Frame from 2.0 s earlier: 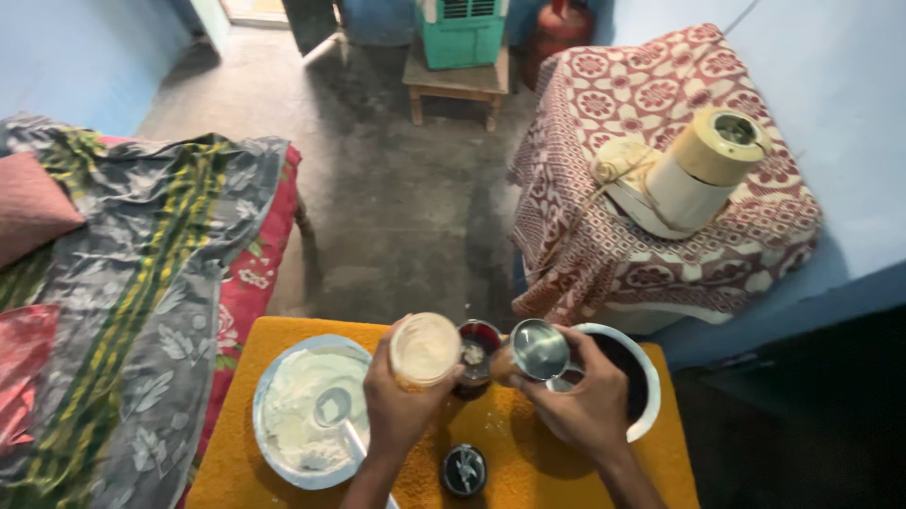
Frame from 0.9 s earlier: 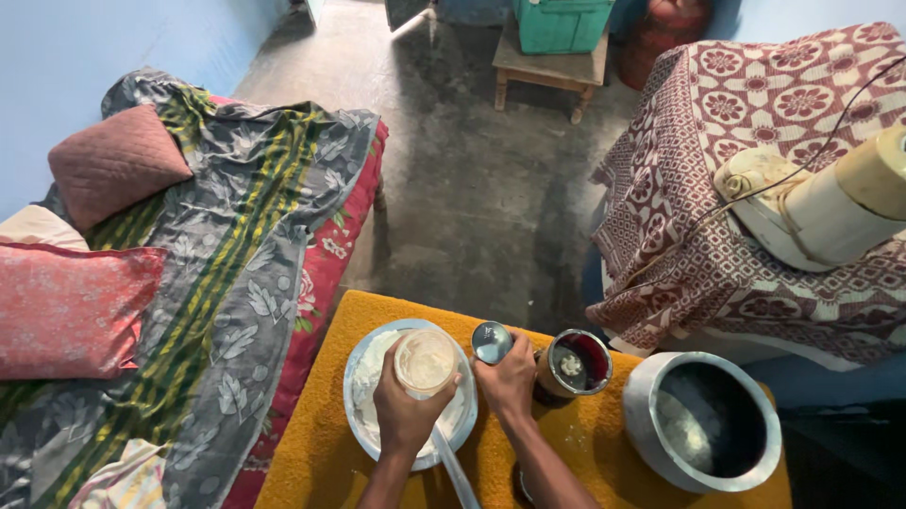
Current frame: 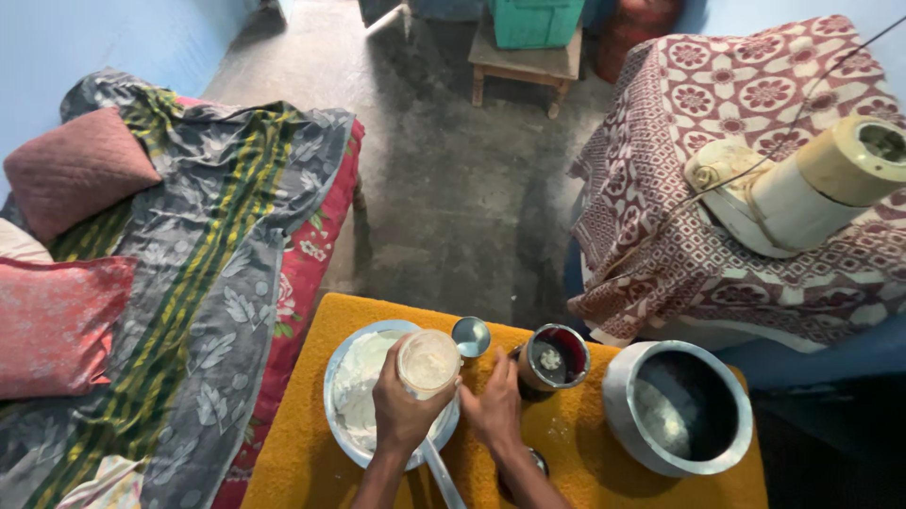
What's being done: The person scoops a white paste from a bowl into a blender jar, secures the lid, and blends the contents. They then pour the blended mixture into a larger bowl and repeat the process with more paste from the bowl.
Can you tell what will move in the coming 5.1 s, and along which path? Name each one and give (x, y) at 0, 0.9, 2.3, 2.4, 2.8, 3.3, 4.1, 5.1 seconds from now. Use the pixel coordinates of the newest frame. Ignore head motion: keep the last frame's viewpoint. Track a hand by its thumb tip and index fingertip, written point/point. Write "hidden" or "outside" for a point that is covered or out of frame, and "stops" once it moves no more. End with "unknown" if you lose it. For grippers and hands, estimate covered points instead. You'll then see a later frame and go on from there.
clear plastic blender jar: (428, 365) (524, 415) (563, 443) (568, 442) (567, 440) (562, 442) (566, 437) (567, 446)
black blender blade lid: (527, 469) (591, 460) (611, 452) (610, 444) (603, 435) (603, 443) (613, 440) (617, 454)
left hand: (459, 379)/(417, 335) (546, 441)/(517, 374) (607, 485)/(579, 395) (603, 480)/(584, 397) (602, 472)/(576, 399) (609, 475)/(572, 397) (603, 471)/(575, 392) (598, 477)/(585, 397)
right hand: (459, 390)/(493, 357) (582, 482)/(604, 419) (608, 502)/(588, 413) (601, 490)/(599, 405) (587, 464)/(612, 376) (588, 482)/(608, 377) (611, 486)/(619, 379) (614, 505)/(594, 401)

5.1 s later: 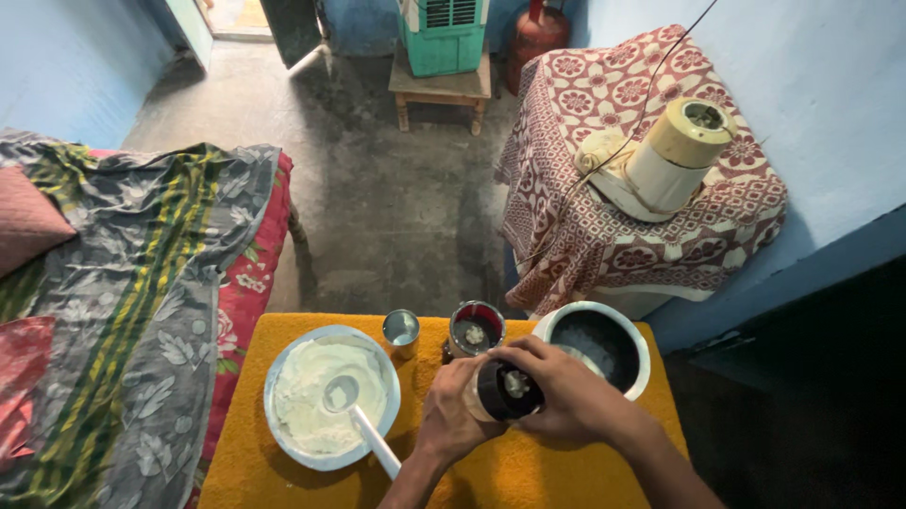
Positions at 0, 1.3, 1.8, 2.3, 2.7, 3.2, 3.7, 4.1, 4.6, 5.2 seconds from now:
clear plastic blender jar: (481, 397) (476, 385) (471, 383) (472, 378) (462, 387) (464, 375) (463, 375) (461, 378) (476, 367) (502, 310)
black blender blade lid: (510, 387) (501, 371) (497, 372) (498, 367) (485, 373) (486, 361) (482, 361) (478, 359) (422, 331) (464, 330)
left hand: (509, 418)/(491, 353) (502, 408)/(484, 345) (506, 404)/(476, 346) (502, 397)/(478, 340) (492, 405)/(466, 348) (495, 391)/(469, 337) (495, 396)/(469, 340) (497, 383)/(467, 341) (457, 343)/(439, 325) (465, 362)/(459, 357)
right hand: (513, 429)/(491, 350) (497, 401)/(494, 328) (499, 398)/(479, 333) (488, 392)/(483, 318) (494, 417)/(463, 336) (478, 393)/(487, 335) (469, 396)/(480, 330) (459, 378)/(467, 329) (500, 395)/(496, 370) (502, 328)/(520, 277)

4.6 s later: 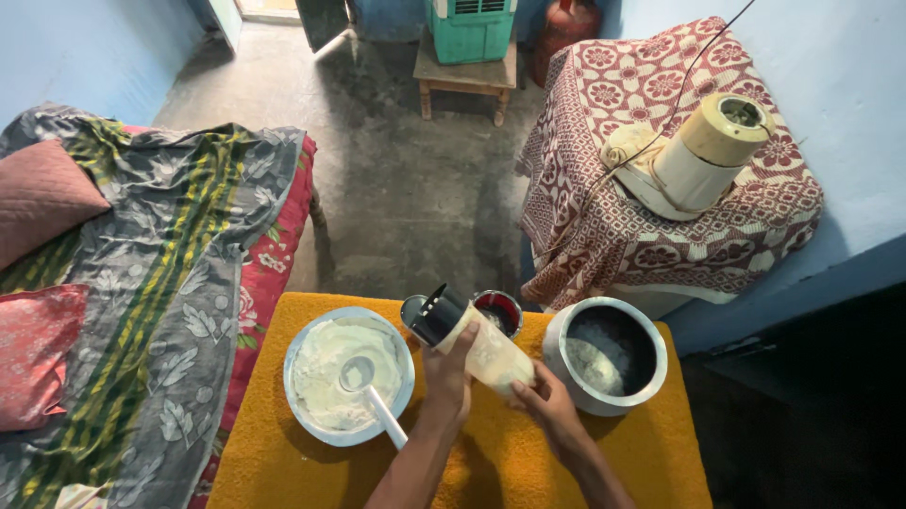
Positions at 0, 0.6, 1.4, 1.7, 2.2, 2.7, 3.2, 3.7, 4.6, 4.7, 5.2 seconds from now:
clear plastic blender jar: (490, 353) (520, 297) (493, 294) (494, 303) (489, 304) (485, 303) (486, 304) (485, 306) (488, 301) stops
black blender blade lid: (437, 315) (480, 315) (481, 324) (483, 326) (481, 330) (478, 326) (475, 329) (472, 326) (479, 328) stops
left hand: (472, 328)/(455, 310) (478, 349)/(471, 344) (479, 340)/(464, 317) (480, 344)/(464, 310) (475, 349)/(462, 307) (476, 350)/(460, 308) (480, 360)/(449, 319) (479, 360)/(446, 346) (500, 349)/(466, 303) (503, 351)/(461, 292) (503, 335)/(477, 291)
right hand: (512, 382)/(508, 358) (519, 315)/(539, 264) (500, 315)/(485, 263) (504, 324)/(487, 275) (494, 319)/(483, 268) (487, 319)/(484, 270) (480, 319)/(494, 276) (482, 317)/(493, 275) stops

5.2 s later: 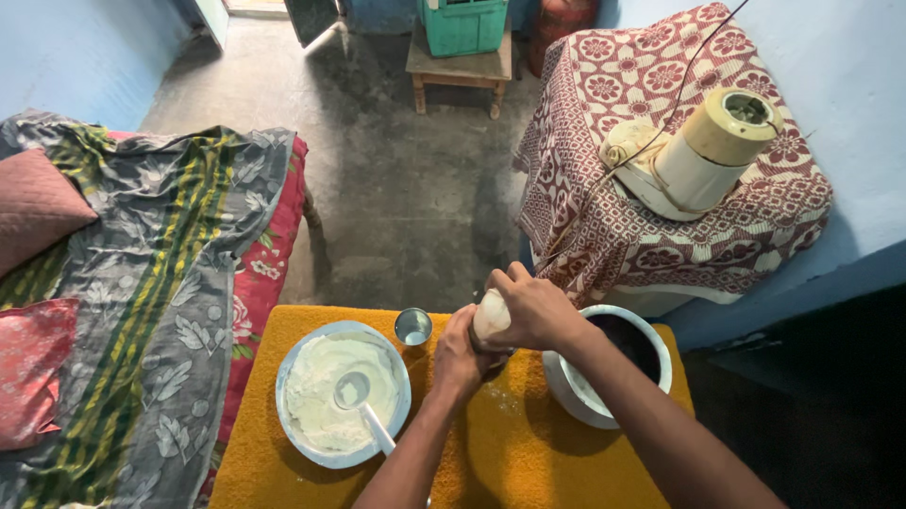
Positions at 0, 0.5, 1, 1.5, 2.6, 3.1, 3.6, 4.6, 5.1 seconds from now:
right hand: (487, 338)/(496, 287) (497, 344)/(497, 282) (499, 349)/(498, 283) stops

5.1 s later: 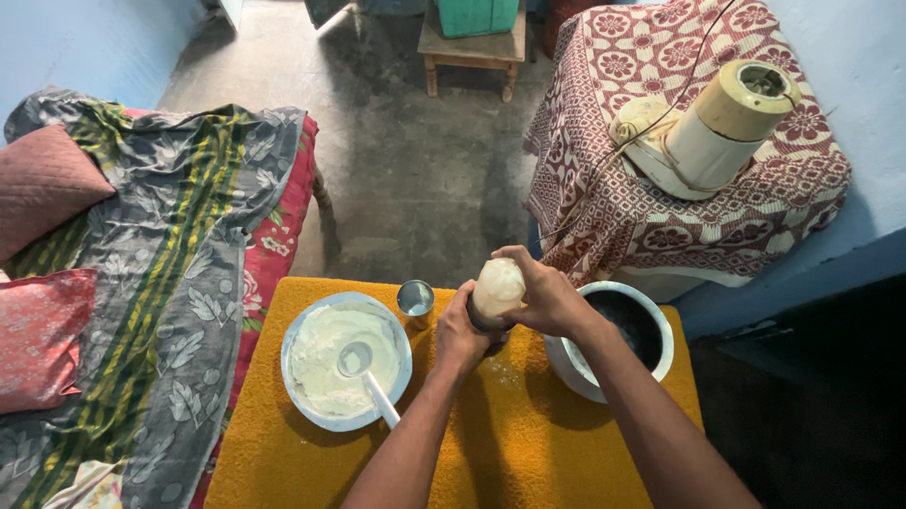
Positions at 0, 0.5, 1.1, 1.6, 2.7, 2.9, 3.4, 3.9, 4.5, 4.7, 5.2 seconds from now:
left hand: (508, 336)/(475, 281) (508, 334)/(478, 283) (507, 335)/(477, 281) (508, 333)/(476, 280) (509, 333)/(476, 282) (507, 332)/(475, 281) (506, 336)/(470, 282) (508, 336)/(474, 282) (455, 349)/(448, 334) (459, 342)/(460, 334) (459, 341)/(463, 344)

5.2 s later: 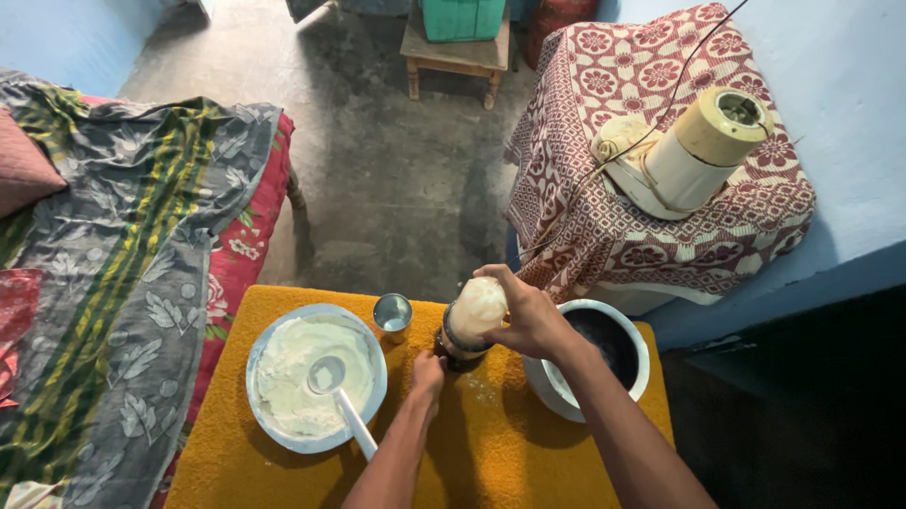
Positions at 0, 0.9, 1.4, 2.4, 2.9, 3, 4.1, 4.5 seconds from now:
clear plastic blender jar: (476, 311) (478, 307) (480, 307) (495, 296) (584, 348) (585, 357) (628, 350) (634, 349)
black blender blade lid: (463, 339) (465, 336) (469, 338) (472, 333) (518, 321) (543, 310) (614, 325) (634, 318)
left hand: (439, 354)/(444, 356) (488, 355)/(436, 310) (483, 352)/(443, 303) (478, 351)/(445, 300) (549, 304)/(534, 284) (580, 318)/(566, 289) (648, 313)/(589, 294) (657, 343)/(623, 280)
right hand: (481, 337)/(479, 273) (477, 335)/(481, 273) (474, 328)/(480, 272) (497, 316)/(502, 258) (593, 373)/(594, 323) (586, 387)/(587, 337) (598, 373)/(630, 319) (609, 372)/(633, 318)

